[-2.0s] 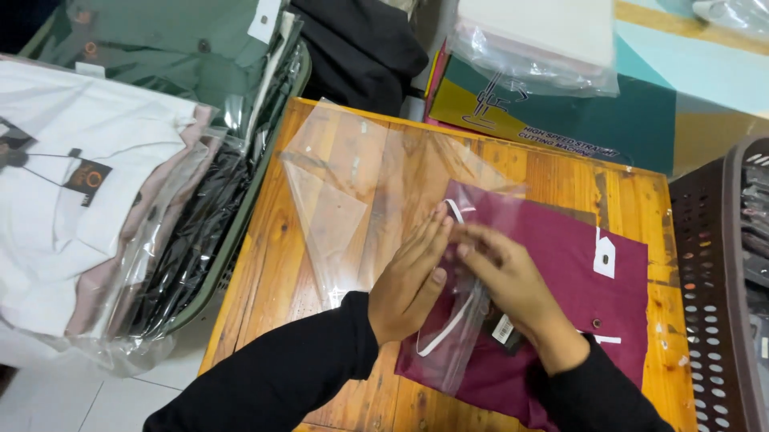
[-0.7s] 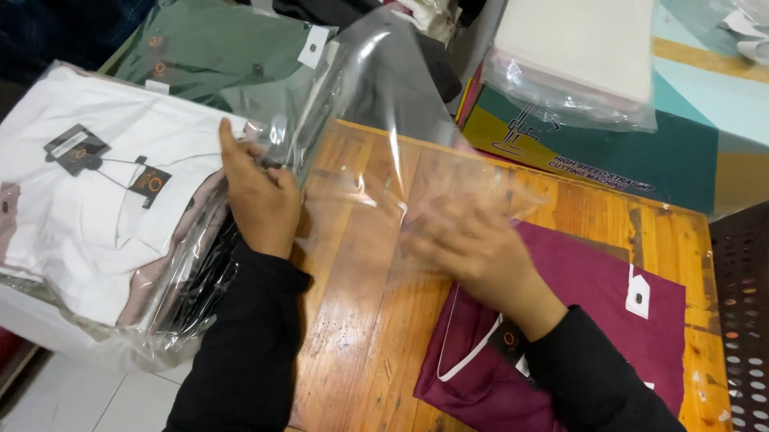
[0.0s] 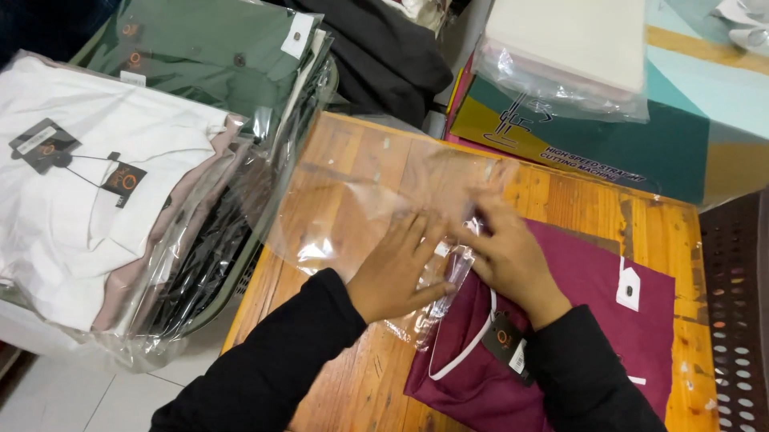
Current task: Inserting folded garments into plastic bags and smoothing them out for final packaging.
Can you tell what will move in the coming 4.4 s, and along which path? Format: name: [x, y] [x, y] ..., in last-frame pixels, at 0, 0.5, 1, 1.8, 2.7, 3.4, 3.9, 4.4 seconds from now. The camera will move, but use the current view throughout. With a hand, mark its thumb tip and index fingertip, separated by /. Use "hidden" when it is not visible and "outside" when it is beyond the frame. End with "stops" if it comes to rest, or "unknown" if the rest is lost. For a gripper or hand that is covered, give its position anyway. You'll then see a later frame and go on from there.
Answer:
maroon folded shirt: [547, 330] [546, 342] [574, 394] [546, 359] [563, 328] [559, 328] [560, 328] [566, 330]
clear plastic bag: [379, 216] [368, 211] [383, 209] [388, 218] [390, 224] [399, 220] [402, 216] [403, 209]
left hand: [456, 290]/[447, 219] [430, 271]/[436, 232] [440, 280]/[454, 247] [441, 292]/[461, 251] [446, 308]/[464, 273] [431, 403]/[469, 309] [443, 381]/[472, 310] [441, 331]/[467, 288]
right hand: [457, 246]/[446, 228] [534, 271]/[543, 234] [579, 314]/[580, 309] [526, 248]/[530, 244] [441, 398]/[455, 350] [455, 375]/[450, 347] [425, 391]/[437, 347] [468, 358]/[465, 337]

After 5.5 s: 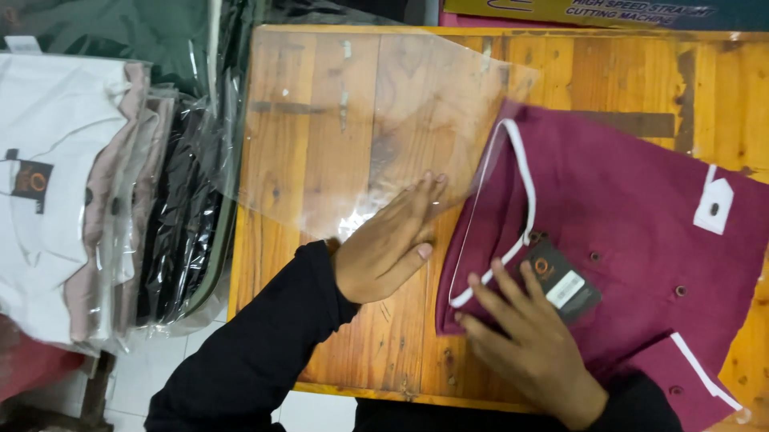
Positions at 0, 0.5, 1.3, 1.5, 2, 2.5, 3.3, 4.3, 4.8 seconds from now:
maroon folded shirt: [601, 258] [590, 267] [572, 217] [571, 211] [580, 225] [587, 226] [576, 221] [573, 224] [543, 228]
clear plastic bag: [367, 132] [353, 134] [370, 125] [378, 120] [368, 132] [384, 143] [389, 137] [393, 134] [416, 96]
left hand: [431, 243]/[427, 179] [414, 228]/[422, 175] [418, 244]/[446, 192] [416, 246]/[444, 193] [410, 241]/[407, 223] [399, 262]/[389, 272] [398, 259]/[389, 268] [405, 275]/[396, 272] [375, 218]/[379, 197]
right hand: [470, 336]/[465, 320] [570, 154]/[574, 117] [549, 90]/[561, 88] [559, 83]/[571, 80] [426, 297]/[435, 254] [446, 266]/[440, 238] [415, 259]/[415, 255] [446, 313]/[421, 272] [611, 209]/[636, 167]

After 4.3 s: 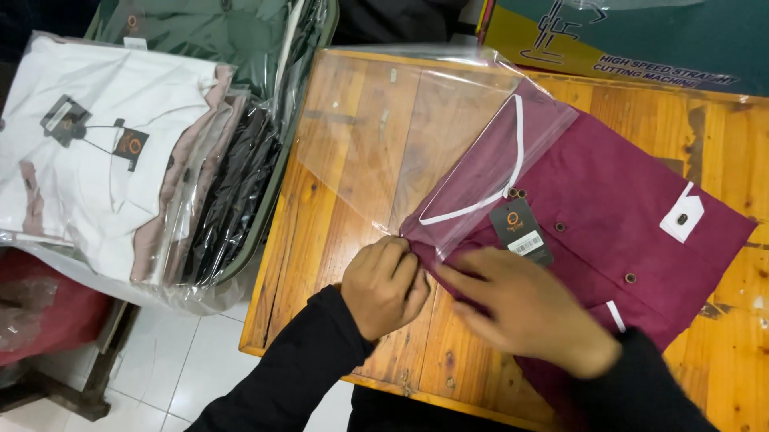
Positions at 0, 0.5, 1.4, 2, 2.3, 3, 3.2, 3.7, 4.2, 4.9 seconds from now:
maroon folded shirt: [577, 238] [552, 249] [481, 295] [481, 305] [485, 311] [493, 299] [494, 298] [494, 290] stops
clear plastic bag: [427, 144] [449, 115] [507, 155] [520, 164] [524, 167] [553, 172] [556, 172] [549, 149] [531, 150] [529, 174]
left hand: [420, 268]/[412, 265] [400, 217]/[407, 198] [396, 196]/[399, 193] [399, 210]/[405, 202] [398, 227]/[402, 237] [419, 220]/[421, 196] [430, 201]/[430, 184] [424, 207]/[413, 163] [410, 222]/[399, 172] [393, 327]/[373, 294]
right hand: [453, 307]/[435, 267] [617, 237]/[643, 201] [618, 225]/[613, 211] [621, 268]/[614, 251] [626, 296]/[622, 277] [437, 230]/[424, 210] [438, 228]/[424, 212] [496, 272]/[505, 219] [609, 311]/[625, 263] [581, 370]/[603, 352]

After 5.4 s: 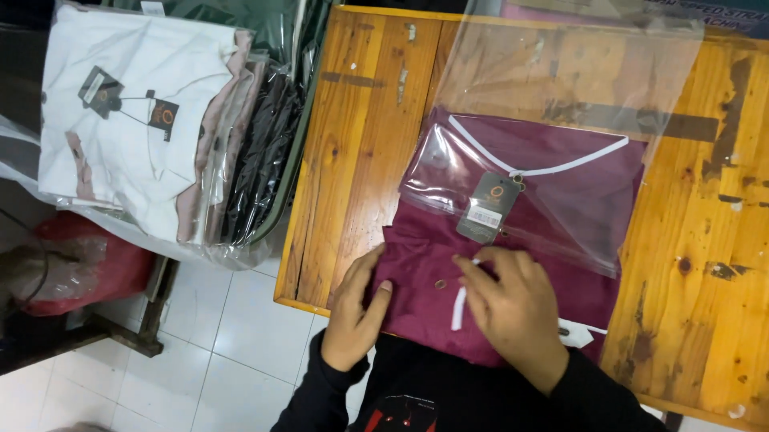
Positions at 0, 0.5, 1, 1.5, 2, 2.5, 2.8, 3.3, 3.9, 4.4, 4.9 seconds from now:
maroon folded shirt: [507, 240] [506, 240] [509, 242] [508, 243] [500, 250] [496, 243] [492, 237] [490, 241] [498, 259] [512, 230] [525, 205]
clear plastic bag: [547, 138] [542, 127] [544, 115] [545, 123] [540, 120] [533, 111] [519, 108] [510, 114] [514, 155] [526, 141] [539, 117]
left hand: [386, 282]/[384, 246] [386, 192]/[393, 171] [412, 187]/[410, 189] [412, 222]/[424, 163] [417, 182]/[405, 169] [413, 186]/[411, 158] [403, 178]/[396, 171] [390, 176]/[400, 175] [386, 241]/[397, 228] [406, 220]/[406, 194] [431, 245]/[422, 236]
right hand: [464, 279]/[460, 257] [616, 249]/[630, 231] [633, 240]/[627, 231] [521, 238]/[528, 205] [479, 101]/[461, 83] [471, 122]/[468, 114] [462, 197]/[454, 180] [603, 222]/[592, 225] [622, 285]/[621, 270] [637, 253]/[621, 254] [437, 339]/[463, 278]

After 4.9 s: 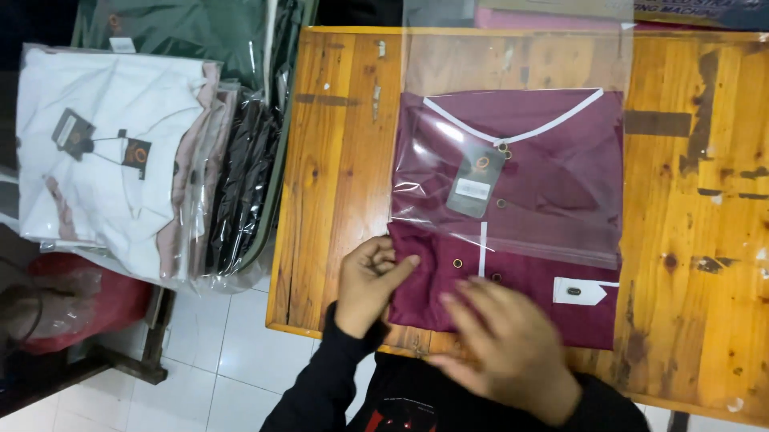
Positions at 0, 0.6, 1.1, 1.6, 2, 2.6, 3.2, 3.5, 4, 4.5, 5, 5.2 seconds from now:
maroon folded shirt: [505, 216] [497, 222] [499, 221] [499, 222] [500, 220] [499, 220] [500, 218] [497, 217] [491, 183] [493, 181] [506, 226] [511, 286]
clear plastic bag: [511, 132] [511, 132] [512, 121] [512, 116] [509, 119] [507, 121] [507, 122] [503, 124] [489, 107] [490, 103] [510, 145] [513, 204]
left hand: [416, 261]/[406, 253] [385, 242]/[390, 228] [409, 215]/[407, 213] [403, 220]/[411, 221] [394, 214]/[415, 206] [395, 220]/[400, 219] [384, 236]/[391, 228] [382, 237]/[388, 233] [384, 238]/[393, 228] [389, 224]/[379, 189] [409, 253]/[422, 206] [424, 315]/[419, 296]
right hand: [427, 359]/[448, 295] [465, 262]/[472, 238] [468, 258]/[458, 244] [448, 266]/[453, 241] [454, 265]/[451, 240] [489, 263]/[481, 248] [438, 315]/[450, 285] [436, 315]/[413, 299] [438, 258]/[417, 238] [639, 213]/[635, 207] [648, 274]/[642, 264] [632, 349]/[644, 292]

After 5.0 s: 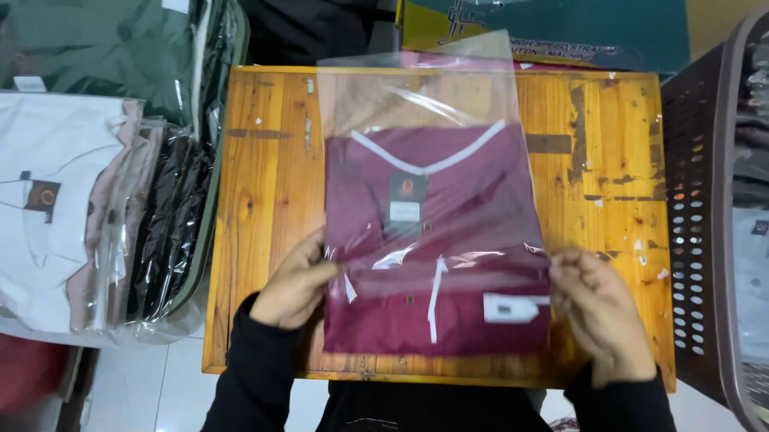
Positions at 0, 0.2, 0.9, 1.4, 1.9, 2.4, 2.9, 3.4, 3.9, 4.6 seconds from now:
maroon folded shirt: [433, 240] [445, 296] [452, 313] [474, 241] [479, 229] [474, 228] [468, 213] [457, 141] [464, 160] [467, 160]
clear plastic bag: [429, 168] [439, 220] [455, 250] [473, 170] [471, 174] [468, 175] [465, 171] [466, 152] [468, 173] [470, 172]
left hand: [347, 274]/[357, 228] [367, 334]/[361, 315] [371, 374]/[382, 311] [395, 321]/[392, 294] [458, 365]/[463, 293] [455, 330]/[449, 317] [448, 304]/[435, 312] [458, 296]/[442, 262] [435, 321]/[428, 302] [446, 330]/[417, 284]
right hand: [556, 272]/[550, 264] [554, 342]/[559, 290] [552, 382]/[553, 338] [545, 332]/[559, 318] [441, 361]/[490, 292] [513, 320]/[503, 306] [528, 304]/[501, 281] [478, 222]/[474, 202] [479, 296]/[548, 244] [496, 271]/[542, 226]

